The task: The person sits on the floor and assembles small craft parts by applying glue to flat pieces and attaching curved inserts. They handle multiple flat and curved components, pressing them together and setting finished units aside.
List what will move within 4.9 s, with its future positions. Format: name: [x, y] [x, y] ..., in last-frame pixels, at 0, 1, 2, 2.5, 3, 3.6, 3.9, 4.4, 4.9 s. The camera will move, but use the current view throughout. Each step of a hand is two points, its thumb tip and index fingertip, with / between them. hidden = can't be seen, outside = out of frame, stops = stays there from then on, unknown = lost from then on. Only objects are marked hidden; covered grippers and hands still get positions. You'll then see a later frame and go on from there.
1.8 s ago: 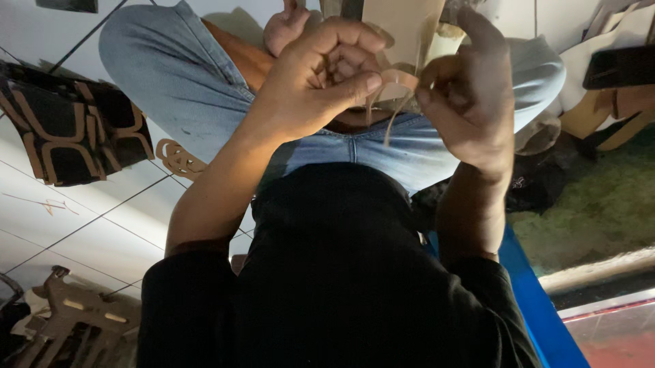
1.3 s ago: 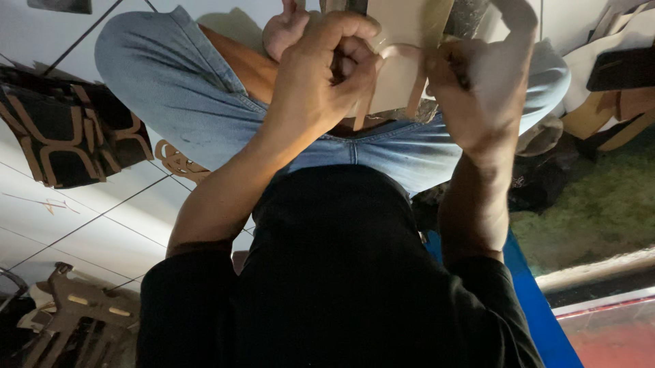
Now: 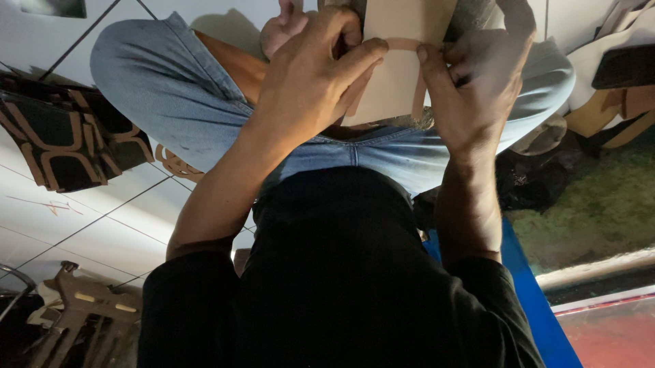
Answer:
beige flat panel: [404, 36] [400, 33] [395, 39] [398, 45] [396, 51] [405, 57] [417, 47] [418, 43] [425, 47]
short brown U-shaped strip: [403, 44] [397, 45] [396, 40] [396, 43] [399, 42] [410, 47] [415, 44] [418, 55] [423, 54]
left hand: [375, 64]/[381, 47] [360, 48]/[360, 27] [348, 63]/[358, 39] [353, 68]/[360, 44] [364, 75]/[369, 36] [368, 92]/[372, 49] [386, 98]/[401, 72] [402, 105]/[413, 77] [404, 99]/[423, 81]
right hand: [430, 51]/[490, 24] [413, 61]/[491, 11] [371, 105]/[363, 82] [376, 123]/[382, 101] [383, 143]/[418, 114] [453, 101]/[487, 74] [439, 104]/[521, 85] [433, 96]/[510, 74] [426, 108]/[510, 75]

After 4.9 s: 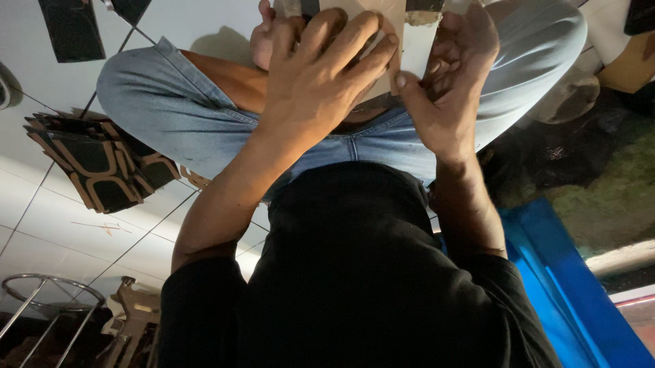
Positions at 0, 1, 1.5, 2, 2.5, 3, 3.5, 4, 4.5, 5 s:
beige flat panel: [385, 10] [398, 14] [401, 14] [401, 16] [400, 10] [372, 11] [346, 10] [336, 8] outside outside
short brown U-shaped strip: [379, 17] [391, 14] [394, 15] [394, 15] [398, 10] [375, 6] outside outside outside outside
left hand: [371, 70]/[383, 46] [379, 58]/[391, 37] [379, 78]/[394, 36] [375, 79]/[389, 36] [376, 50]/[387, 29] [363, 61]/[366, 38] [298, 79]/[294, 80] [312, 72]/[286, 62] [315, 69]/[285, 57] [320, 55]/[314, 27]
right hand: [402, 76]/[479, 16] [416, 69]/[488, 19] [408, 63]/[483, 18] [406, 64]/[481, 20] [413, 60]/[486, 10] [414, 68]/[483, 21] [388, 53]/[424, 20] [348, 59]/outside [345, 52]/outside [360, 31]/outside

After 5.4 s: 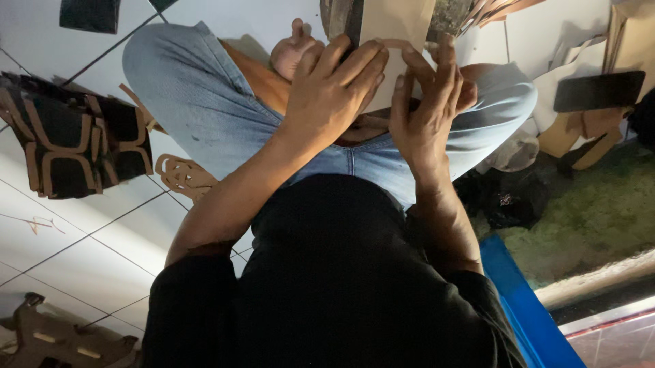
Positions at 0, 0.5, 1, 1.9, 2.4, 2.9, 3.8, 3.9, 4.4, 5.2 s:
beige flat panel: [394, 31] [397, 31] [393, 39] [411, 118] [415, 119] [410, 108] [381, 27] stops
short brown U-shaped strip: [393, 43] [397, 43] [389, 47] [400, 144] [402, 144] [399, 134] [380, 49] stops
left hand: [374, 75]/[379, 52] [379, 76]/[386, 51] [352, 93]/[344, 57] [393, 149]/[389, 140] [392, 147]/[390, 146] [388, 139]/[385, 132] [329, 79]/[329, 52] [331, 79]/[330, 51] [423, 257]/[444, 200] [520, 179]/[511, 65]
right hand: [406, 75]/[447, 46] [404, 77]/[448, 49] [406, 94]/[460, 64] [412, 143]/[481, 100] [414, 141]/[482, 98] [413, 137]/[474, 89] [426, 95]/[471, 64] [426, 97]/[479, 67] [392, 171]/[439, 130] [428, 187]/[475, 137]

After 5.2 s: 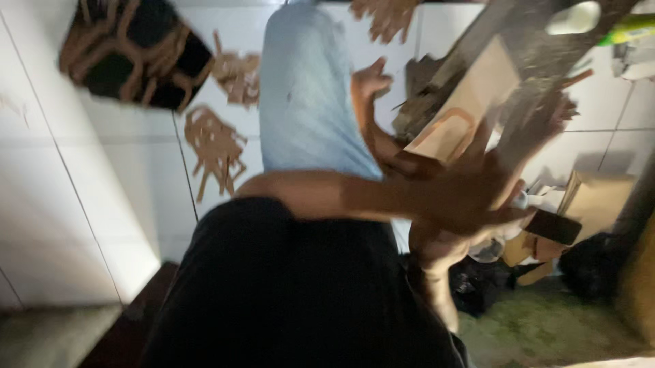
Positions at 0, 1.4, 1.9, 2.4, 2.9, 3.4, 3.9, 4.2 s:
long brown U-shaped strip: hidden hidden hidden hidden [439, 150] [496, 143] [499, 113] [500, 113]
left hand: [528, 227]/[550, 154] [221, 75]/[215, 70] unknown
right hand: [458, 214]/[500, 194] [509, 204]/[496, 187] [489, 196]/[482, 185] [483, 194]/[478, 184] [445, 171]/[520, 159] [511, 150]/[590, 139] [510, 119]/[577, 110] [508, 118]/[578, 111]

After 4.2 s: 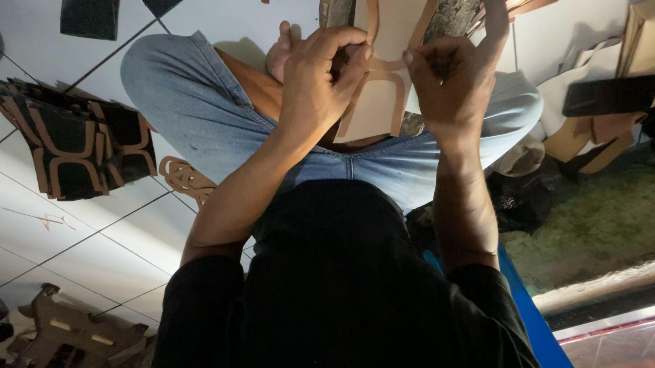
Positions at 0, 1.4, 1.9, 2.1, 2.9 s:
left hand: [369, 50]/[362, 38] [382, 87]/[387, 74] [380, 84]/[385, 71] [374, 85]/[383, 71] [382, 87]/[391, 68]
right hand: [413, 52]/[490, 8] [416, 54]/[486, 14] [415, 55]/[484, 14] [415, 56]/[479, 15] outside/[449, 14]

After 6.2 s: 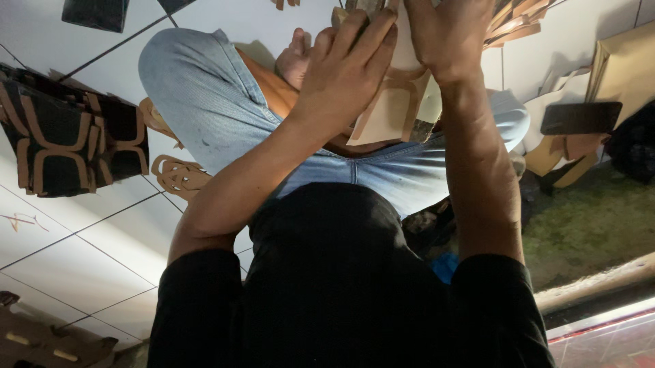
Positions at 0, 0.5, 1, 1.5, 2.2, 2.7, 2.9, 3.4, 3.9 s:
beige flat panel: [401, 61] [401, 65] [407, 64] [384, 64] [429, 120] [339, 132] [320, 131] [79, 161] hidden
short brown U-shaped strip: [399, 84] [398, 81] [408, 75] [378, 77] [415, 124] [326, 136] [304, 132] [69, 187] hidden
long brown U-shaped strip: [402, 74] [401, 71] [408, 65] [384, 65] [429, 123] [344, 130] [324, 125] [79, 169] hidden
left hand: [377, 57]/[384, 29] [378, 45]/[387, 8] [387, 90]/[393, 68] [355, 113]/[345, 77] [369, 203]/[391, 154] [341, 158]/[338, 147] [317, 157]/[312, 145] [76, 175]/[77, 166] unknown

